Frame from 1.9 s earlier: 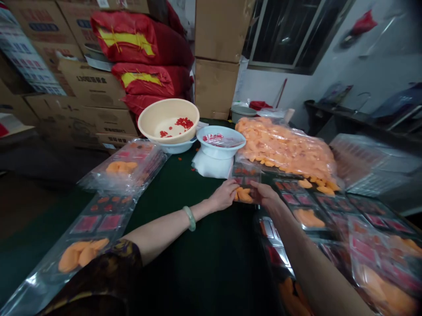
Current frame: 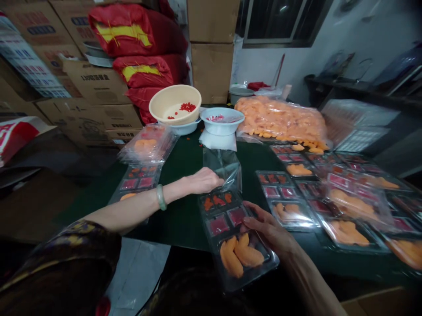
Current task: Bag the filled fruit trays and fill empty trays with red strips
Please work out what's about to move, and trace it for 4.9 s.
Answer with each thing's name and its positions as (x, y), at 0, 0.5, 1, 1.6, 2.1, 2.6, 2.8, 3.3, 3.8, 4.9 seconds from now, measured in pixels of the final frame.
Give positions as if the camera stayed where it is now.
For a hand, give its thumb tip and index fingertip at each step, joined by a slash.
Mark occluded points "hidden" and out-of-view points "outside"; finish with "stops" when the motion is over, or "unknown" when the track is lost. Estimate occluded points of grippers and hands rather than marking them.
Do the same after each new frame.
filled fruit tray: (234, 237) (230, 249) (234, 244) (230, 235) (224, 236) (235, 242) (236, 244) (234, 242) (211, 213) (210, 201)
clear plastic bag: (222, 171) (223, 172) (219, 167) (221, 170) (224, 174) (222, 181) (226, 180) (227, 192) (209, 187) (210, 181)
left hand: (219, 182)/(215, 187) (220, 190)/(213, 192) (214, 189)/(215, 191) (215, 181)/(218, 185) (221, 181)/(218, 183) (221, 190)/(216, 197) (213, 188)/(210, 190) (201, 196)/(201, 202) (192, 205)/(195, 209) (190, 204)/(197, 206)
right hand: (244, 219)/(242, 205) (241, 231)/(235, 214) (247, 230)/(249, 211) (236, 221)/(239, 212) (232, 215)/(231, 202) (241, 217)/(243, 199) (243, 219)/(243, 200) (245, 224)/(249, 208) (223, 203)/(229, 203) (218, 231)/(213, 219)

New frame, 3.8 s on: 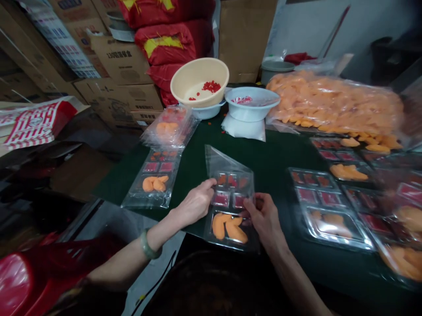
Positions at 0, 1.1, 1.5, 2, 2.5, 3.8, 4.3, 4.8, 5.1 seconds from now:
filled fruit tray: (231, 209) (232, 196) (225, 178) (207, 169) (211, 178) (148, 177) (154, 175) stops
filled fruit tray: (324, 207) (324, 207) (324, 207) (324, 207) (324, 207) (324, 207) (319, 203) (271, 194) (270, 191)
clear plastic bag: (230, 180) (232, 174) (226, 175) (207, 171) (212, 183) (148, 181) (152, 180) stops
left hand: (212, 198)/(214, 202) (209, 196)/(216, 199) (207, 209)/(212, 216) (200, 209)/(203, 215) (195, 200)/(190, 197) (130, 189)/(121, 202) (309, 238)/(316, 219) (248, 220)/(263, 203) (256, 178)/(255, 175)
right hand: (247, 201)/(253, 201) (238, 229)/(234, 216) (229, 205)/(232, 205) (212, 188)/(210, 185) (229, 198)/(229, 206) (232, 239)/(226, 243) (335, 204)/(332, 202) (278, 184)/(280, 191) (280, 183)/(278, 183)

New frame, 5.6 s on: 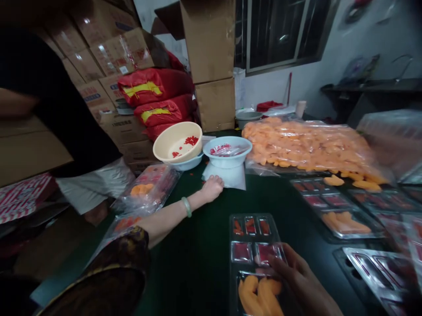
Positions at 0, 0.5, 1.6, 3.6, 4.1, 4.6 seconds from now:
filled fruit tray: (257, 268) (249, 287) outside hidden hidden (218, 233)
clear plastic bag: hidden (237, 193) (245, 232) hidden hidden (220, 233)
left hand: (220, 186)/(220, 188) (245, 209)/(229, 205) (249, 257)/(244, 262) unknown
right hand: (268, 252)/(269, 250) (263, 269)/(259, 265) outside/(288, 281) unknown

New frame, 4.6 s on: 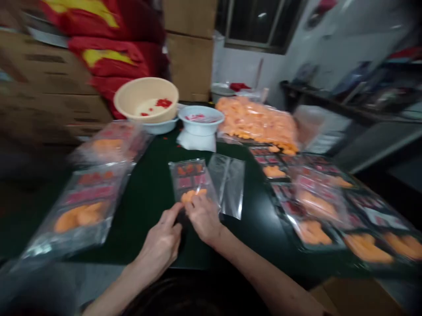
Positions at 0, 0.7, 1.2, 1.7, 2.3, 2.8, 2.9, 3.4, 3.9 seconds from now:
filled fruit tray: (191, 183) (186, 185) (66, 213) (75, 203) stops
filled fruit tray: (269, 164) (269, 164) (269, 164) (269, 164) (267, 163) (248, 164) (236, 168) (230, 175) hidden
clear plastic bag: (192, 186) (187, 186) (70, 219) (71, 212) stops
clear plastic bag: (228, 183) (228, 183) (228, 183) (228, 183) (215, 177) (198, 184) (198, 189) (187, 200) (188, 193)
left hand: (177, 228)/(181, 232) (184, 196)/(177, 196) (8, 250)/(18, 245) (160, 209)/(161, 191) (217, 194)/(216, 197) (198, 201)/(198, 208) (195, 207)/(194, 215) (183, 224)/(186, 228) (199, 216)/(191, 223)
right hand: (186, 208)/(186, 208) (176, 214)/(185, 223) (179, 229)/(182, 232) (239, 203)/(240, 195) (272, 158)/(275, 156) (250, 159)/(256, 161) (237, 165)/(243, 165) (231, 166)/(231, 167) unknown

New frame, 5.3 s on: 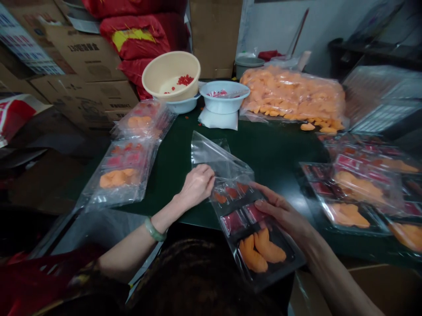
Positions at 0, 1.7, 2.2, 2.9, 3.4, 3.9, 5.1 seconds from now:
filled fruit tray: (251, 230) (263, 235) (256, 240) (260, 242) (252, 241) (239, 225) hidden
clear plastic bag: (222, 164) (228, 167) (224, 167) (220, 175) (218, 167) (218, 167) (232, 173)
left hand: (214, 178)/(214, 181) (219, 171)/(216, 170) (219, 188)/(220, 177) (226, 205)/(230, 181) (214, 178)/(214, 181) (209, 175)/(214, 173) (213, 176)/(218, 176)
right hand: (256, 203)/(249, 185) (266, 209)/(255, 187) (259, 206)/(249, 187) (261, 209)/(248, 189) (257, 208)/(246, 188) (250, 200)/(248, 182) unknown

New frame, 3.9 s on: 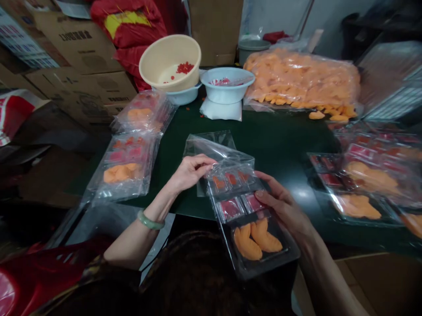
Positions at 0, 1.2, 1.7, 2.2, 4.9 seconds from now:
filled fruit tray: (248, 219) hidden hidden hidden (123, 162)
clear plastic bag: (223, 160) (244, 167) (242, 162) (225, 178) (123, 167)
left hand: (213, 168)/(218, 166) (217, 169)/(222, 169) (208, 179)/(215, 175) (205, 219)/(209, 220) (180, 159)/(173, 144)

